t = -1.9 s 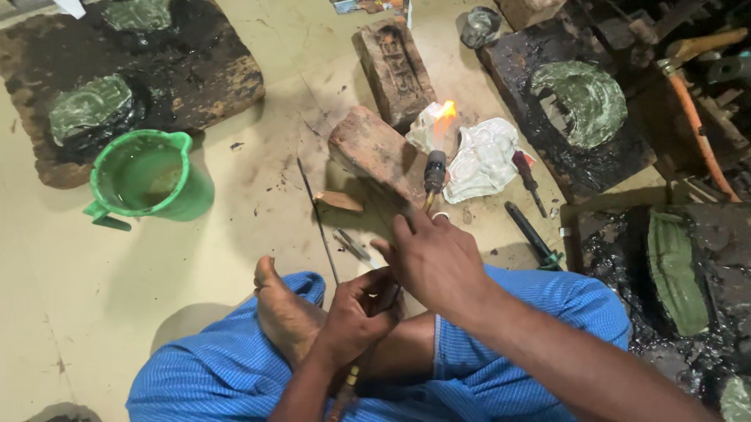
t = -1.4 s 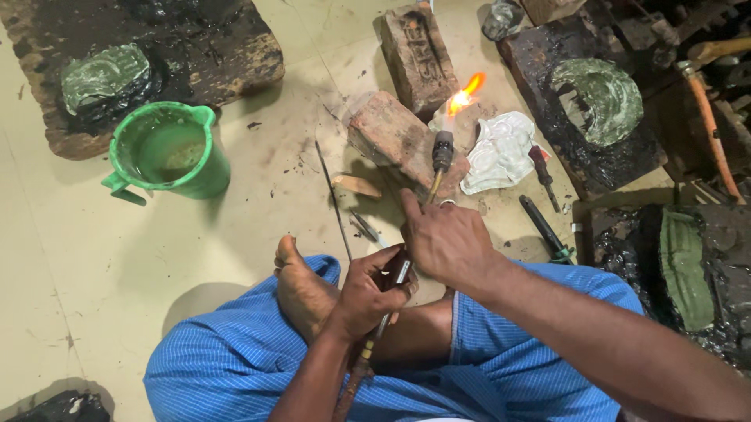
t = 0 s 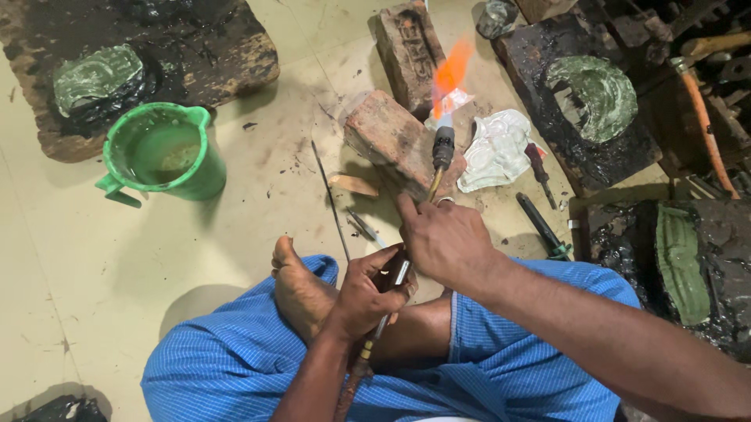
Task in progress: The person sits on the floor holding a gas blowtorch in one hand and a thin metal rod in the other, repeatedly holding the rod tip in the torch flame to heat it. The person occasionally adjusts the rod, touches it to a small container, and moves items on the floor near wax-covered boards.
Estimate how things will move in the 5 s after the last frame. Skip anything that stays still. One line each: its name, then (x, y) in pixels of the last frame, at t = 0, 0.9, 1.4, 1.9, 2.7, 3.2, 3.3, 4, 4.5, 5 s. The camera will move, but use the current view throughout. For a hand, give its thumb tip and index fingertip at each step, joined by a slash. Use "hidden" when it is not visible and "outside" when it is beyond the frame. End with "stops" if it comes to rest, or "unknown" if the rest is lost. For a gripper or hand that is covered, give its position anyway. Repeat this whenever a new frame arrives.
gas blowtorch: (422, 210) (426, 207) (415, 233) (418, 219) (403, 211) stops
thin metal rod: (332, 207) (332, 207) (332, 207) (332, 207) (373, 192) (336, 144) (324, 128) outside outside outside
left hand: (407, 289)/(419, 258) (407, 293)/(420, 258) (412, 287)/(416, 253) (353, 256)/(330, 227) (398, 241)/(401, 212) (401, 249)/(411, 221) (401, 249)/(410, 222) (399, 229)/(400, 202) (407, 236)/(415, 213) (406, 243)/(415, 217)
right hand: (407, 226)/(409, 203) (410, 229)/(409, 202) (427, 263)/(424, 257) (341, 247)/(344, 237) (393, 226)/(394, 217) unknown

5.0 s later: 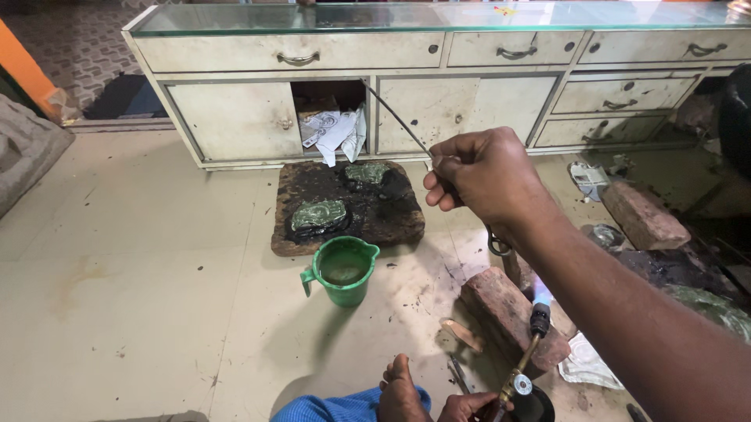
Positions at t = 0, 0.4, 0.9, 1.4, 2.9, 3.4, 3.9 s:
gas blowtorch: (515, 381) (514, 383) (513, 385) (524, 362) (505, 382) (500, 383) (500, 391)
thin metal rod: (431, 155) (450, 221) (543, 306) (480, 268) hidden hidden hidden
left hand: (513, 417)/(523, 395) (512, 419)/(521, 395) (472, 385)/(424, 359) (499, 399)/(498, 380) (469, 375)/(462, 359) outside/(502, 401) outside/(487, 411)
right hand: (441, 162)/(432, 161) (465, 253)/(454, 227) (546, 351)/(578, 313) (524, 391)/(518, 378) unknown

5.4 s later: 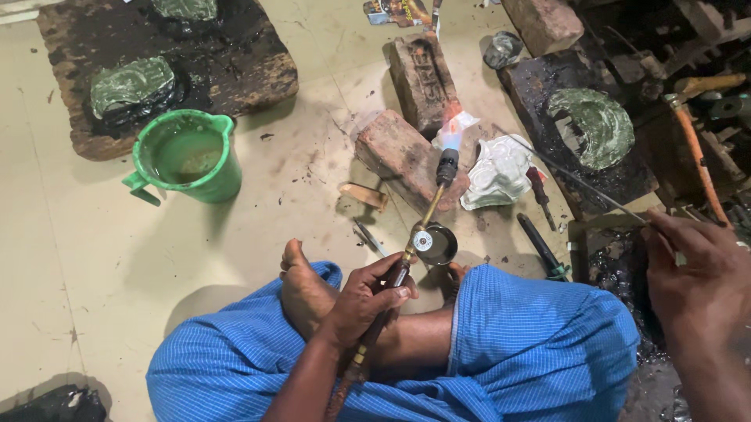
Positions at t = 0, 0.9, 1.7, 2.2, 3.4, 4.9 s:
gas blowtorch: (417, 239) (418, 238) (416, 236) (413, 234) (418, 231) (434, 180)
thin metal rod: (604, 197) (583, 178) (580, 163) (578, 173) hidden hidden
left hand: (405, 292)/(415, 258) (407, 291)/(416, 259) (405, 290)/(415, 259) (403, 288)/(412, 256) (404, 272)/(408, 241) (292, 204)/(283, 216)
right hand: (649, 231)/(655, 219) (654, 228)/(633, 203) (647, 231)/(628, 186) (635, 228)/(616, 191) unknown

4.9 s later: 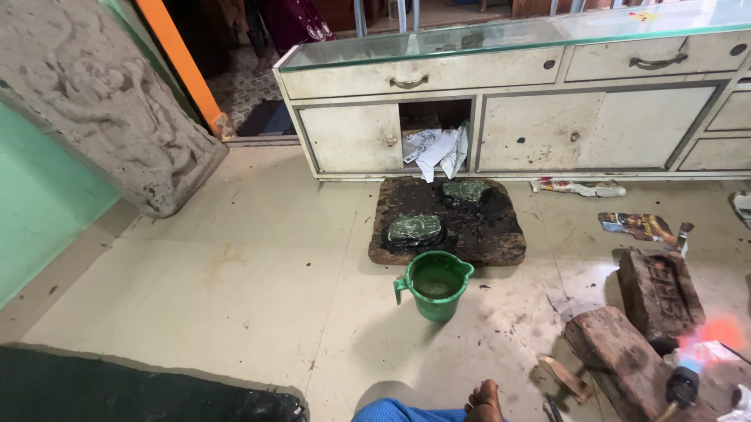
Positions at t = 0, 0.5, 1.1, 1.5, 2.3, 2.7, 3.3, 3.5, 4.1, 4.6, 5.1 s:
gas blowtorch: (669, 411) outside outside outside outside outside outside outside outside outside outside
left hand: (494, 359)/(477, 366) (501, 358)/(482, 367) outside outside outside outside outside outside outside outside outside

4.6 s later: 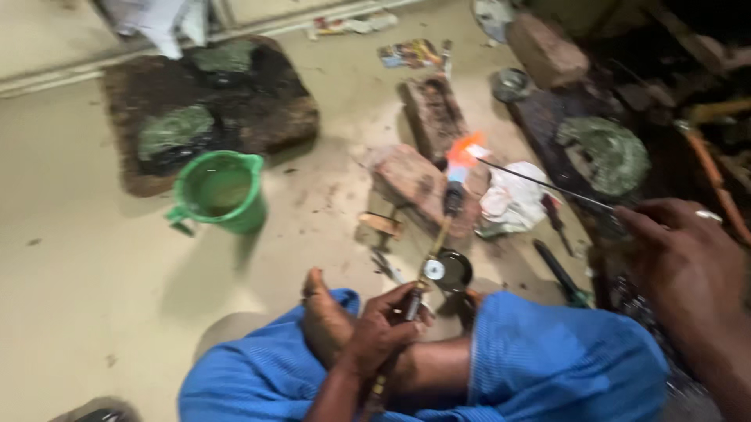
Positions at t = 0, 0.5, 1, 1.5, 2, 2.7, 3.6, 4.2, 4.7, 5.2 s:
thin metal rod: (582, 197) (573, 199) (573, 199) (571, 198) (573, 198) (572, 200) (568, 207) (563, 206) stops
right hand: (642, 251)/(628, 227) (640, 241)/(617, 221) (630, 245)/(614, 218) (630, 235)/(612, 215) (629, 230)/(611, 215) (629, 238)/(612, 216) (615, 232)/(599, 220) (608, 234)/(594, 223) stops

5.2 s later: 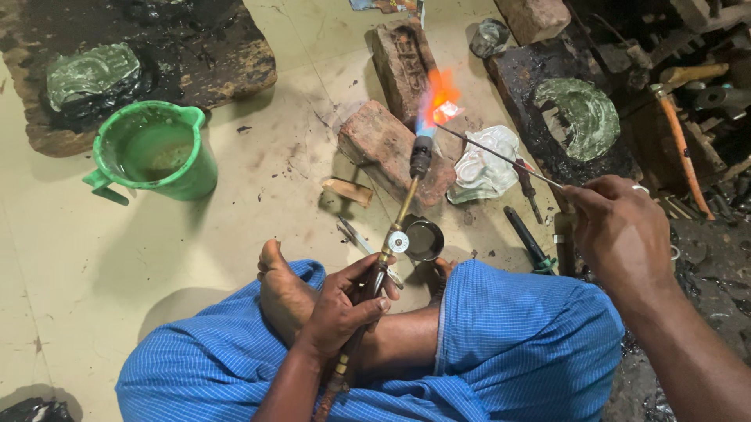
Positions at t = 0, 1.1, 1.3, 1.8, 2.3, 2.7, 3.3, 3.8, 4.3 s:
gas blowtorch: (393, 239) (371, 234) (371, 234) (373, 232) (371, 222) (376, 220) (389, 219) (397, 207) (393, 225)
thin metal rod: (535, 175) (536, 174) (538, 173) (536, 171) (550, 161) (462, 219) (524, 362) stops
left hand: (387, 304)/(393, 259) (371, 298)/(374, 250) (372, 298)/(375, 250) (373, 297)/(376, 252) (368, 290)/(374, 244) (371, 284)/(378, 241) (272, 231)/(378, 253) (375, 288)/(384, 246) (383, 287)/(393, 257)
right hand: (577, 204)/(566, 190) (567, 212)/(559, 189) (565, 217)/(561, 189) (564, 216)/(558, 188) (563, 192)/(554, 177) (490, 264)/(483, 245) (397, 261)/(384, 228) (383, 243)/(405, 224) (390, 220)/(406, 234)

